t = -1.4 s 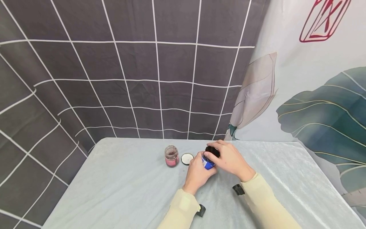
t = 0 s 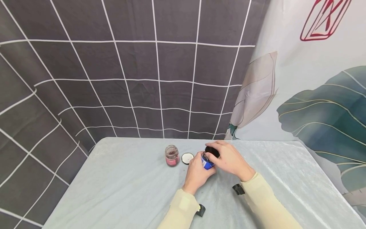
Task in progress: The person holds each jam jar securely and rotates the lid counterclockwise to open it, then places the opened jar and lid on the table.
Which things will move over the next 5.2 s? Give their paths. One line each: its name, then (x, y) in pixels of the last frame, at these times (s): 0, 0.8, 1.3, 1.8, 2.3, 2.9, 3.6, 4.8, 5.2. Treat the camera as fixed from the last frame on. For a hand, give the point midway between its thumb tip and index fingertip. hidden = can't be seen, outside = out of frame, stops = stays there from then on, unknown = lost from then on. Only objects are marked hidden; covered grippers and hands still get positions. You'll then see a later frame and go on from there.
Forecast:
black jar lid with white lining: (212, 152) (212, 152) (212, 150) (214, 146) (217, 145) (219, 143) (221, 143) (224, 146) (224, 149)
left hand: (214, 160) (213, 160) (213, 160) (211, 158) (211, 156) stops
right hand: (208, 150) (209, 150) (210, 148) (211, 143) (214, 142) (217, 140) (220, 141) (224, 148) (225, 150)

